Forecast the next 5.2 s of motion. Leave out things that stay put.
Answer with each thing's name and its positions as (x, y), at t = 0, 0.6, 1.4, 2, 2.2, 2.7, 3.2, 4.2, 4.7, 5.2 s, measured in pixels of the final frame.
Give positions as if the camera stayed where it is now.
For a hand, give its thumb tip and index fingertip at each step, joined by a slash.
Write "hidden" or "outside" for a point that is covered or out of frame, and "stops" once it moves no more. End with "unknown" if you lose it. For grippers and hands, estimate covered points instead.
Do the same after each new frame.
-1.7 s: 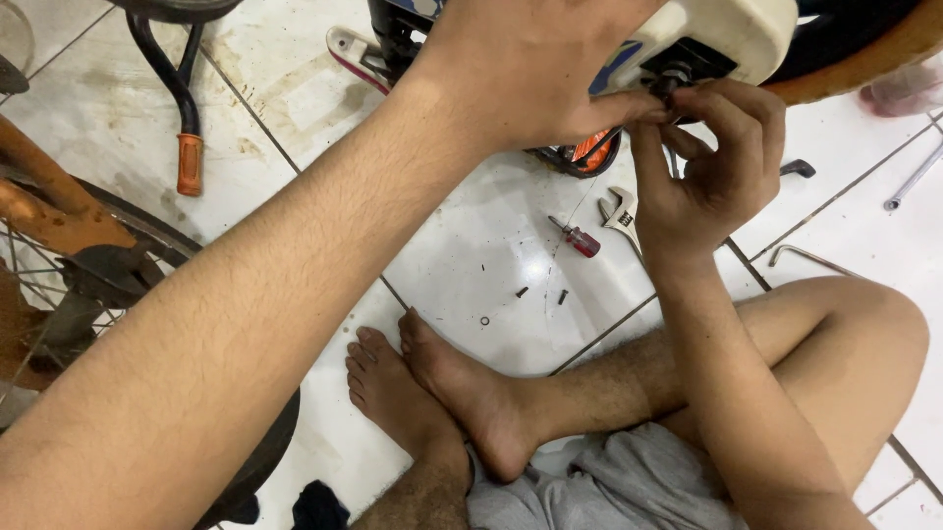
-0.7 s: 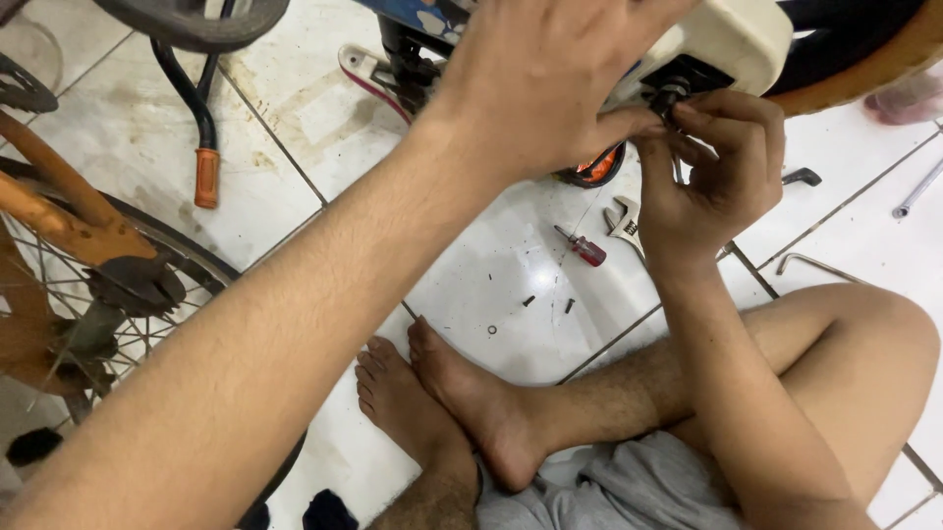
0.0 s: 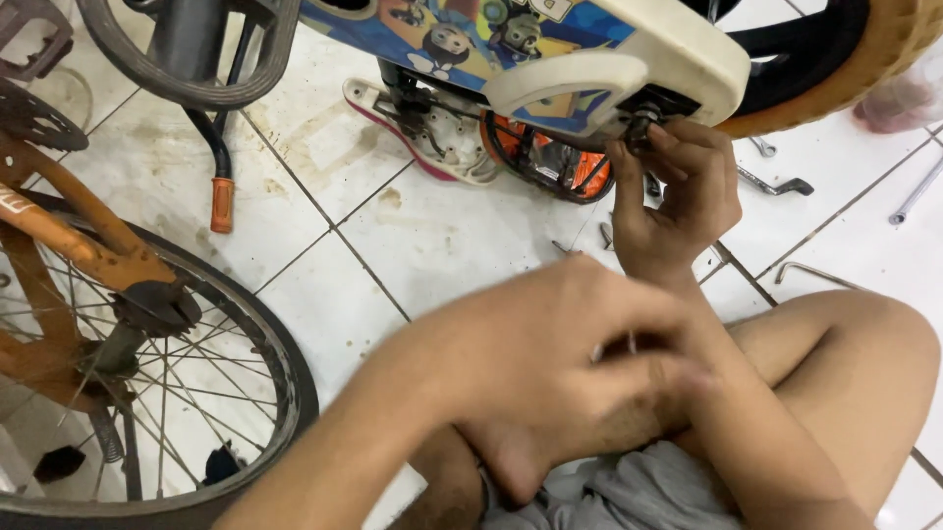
dark metal axle nut: (639, 131) (637, 127) (624, 134) (627, 126) (623, 123) (627, 124) (640, 125) (643, 117) (655, 114) (655, 114)
left hand: (698, 385)/(661, 392) (409, 369)/(382, 354) (406, 366)/(376, 352) (408, 356)/(377, 348) (408, 356)/(374, 345) (411, 353)/(378, 346) (610, 181)/(606, 143) (642, 177)/(610, 117) (605, 177)/(588, 128) (578, 173)/(569, 119)
right hand: (616, 141)/(655, 147) (619, 134)/(656, 141) (618, 130)/(644, 137) (614, 124)/(649, 141) (612, 120)/(652, 142) (613, 123)/(653, 138) (623, 131)/(660, 143) (538, 188)/(550, 217) (550, 248)/(561, 287) (570, 257)/(608, 195)

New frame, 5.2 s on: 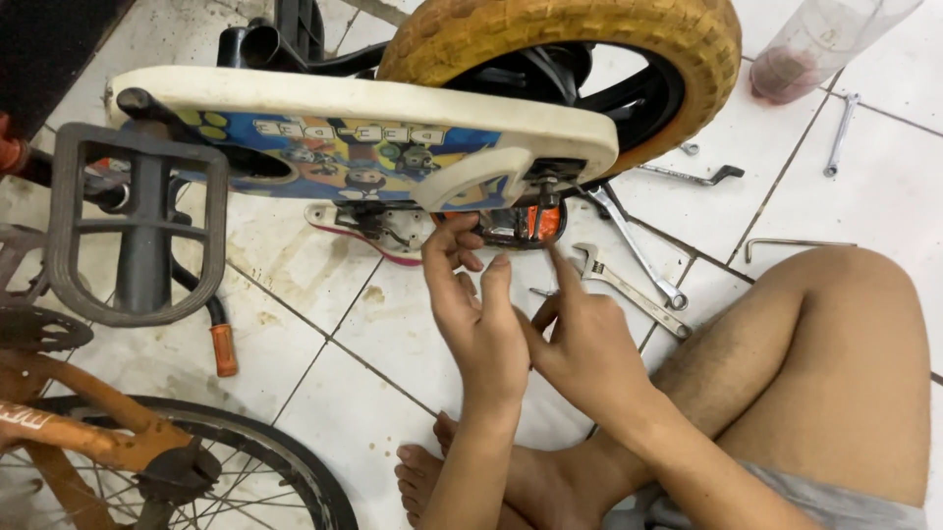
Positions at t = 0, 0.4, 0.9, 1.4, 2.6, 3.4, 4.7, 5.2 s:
left hand: (501, 265)/(479, 225) (524, 263)/(506, 218) (531, 262)/(504, 213) (537, 258)/(511, 205) (503, 243)/(531, 208) (493, 237)/(486, 209) (545, 237)/(517, 203) (551, 246)/(510, 199)
right hand: (528, 327)/(543, 263) (539, 287)/(584, 185) (534, 290)/(569, 236) (535, 339)/(536, 297) (553, 241)/(550, 220) (507, 222)/(505, 196) (492, 240)/(487, 207) (497, 236)/(493, 202)

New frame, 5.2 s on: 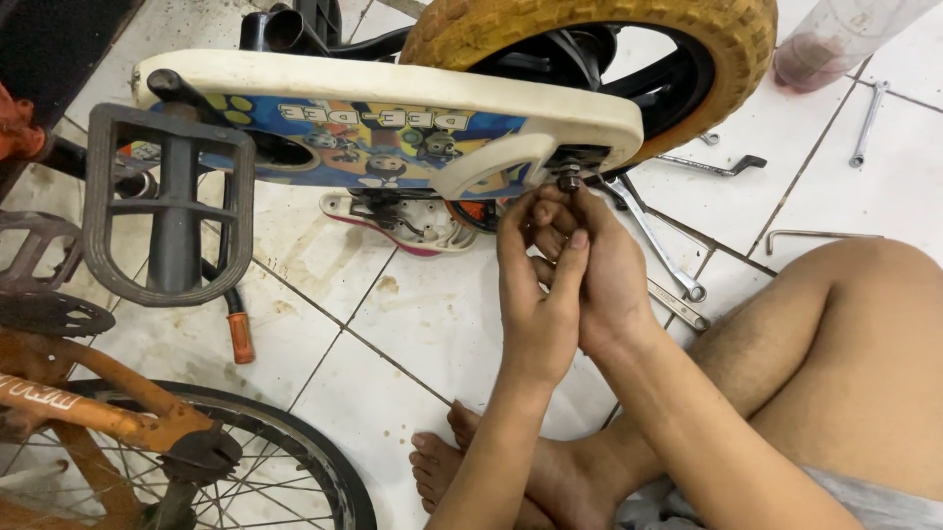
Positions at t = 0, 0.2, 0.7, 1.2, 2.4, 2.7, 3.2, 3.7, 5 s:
dark metal axle nut: (569, 181) (566, 178) (570, 176) (565, 176) (559, 180) (562, 177) (563, 178) (564, 188) (567, 285)
left hand: (578, 231)/(534, 182) (577, 230)/(537, 182) (585, 232)/(558, 183) (577, 241)/(553, 183) (569, 250)/(538, 171) (558, 254)/(539, 169) (574, 248)/(579, 178) (532, 202)/(564, 192) (551, 163)/(577, 181)
right hand: (520, 220)/(516, 186) (521, 227)/(515, 190) (543, 244)/(536, 206) (549, 256)/(544, 214) (570, 262)/(561, 213) (572, 262)/(562, 213) (575, 262)/(568, 212) (587, 260)/(577, 207) (580, 295)/(574, 294)

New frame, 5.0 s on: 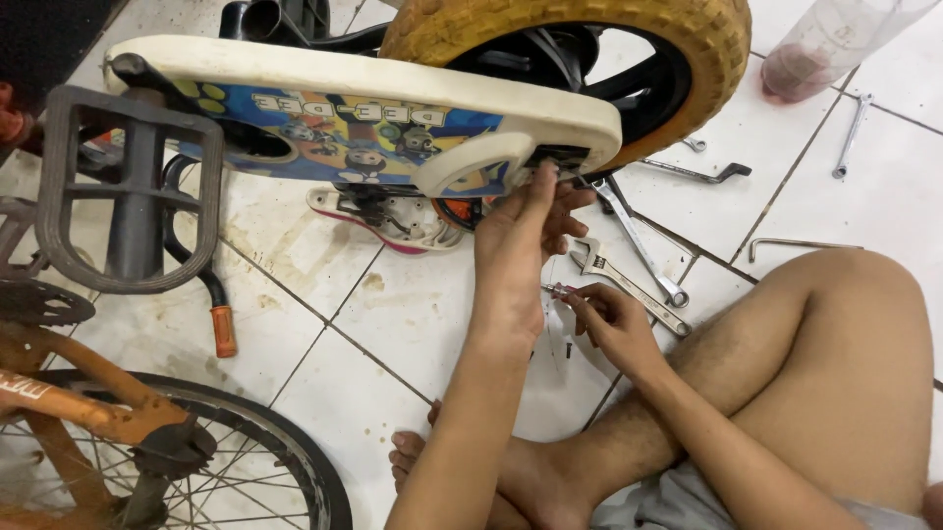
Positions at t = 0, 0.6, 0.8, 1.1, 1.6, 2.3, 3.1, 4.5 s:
silver axle nut: (557, 169) (559, 170) (556, 170) (554, 176) (551, 177) (551, 177) (560, 170) (568, 216)
left hand: (544, 171)/(570, 190) (576, 174)/(569, 196) (575, 173)/(547, 193) (583, 182)/(548, 187) (575, 173)/(542, 194) (571, 179)/(541, 191) (578, 175)/(551, 198) (205, 221)/(191, 158)
right hand: (571, 302)/(565, 301) (568, 302)/(563, 301) (569, 301)/(564, 301) (568, 303)/(564, 302) (569, 299)/(566, 300) (573, 293)/(570, 296) (575, 290)/(573, 294) (540, 255)/(538, 228)

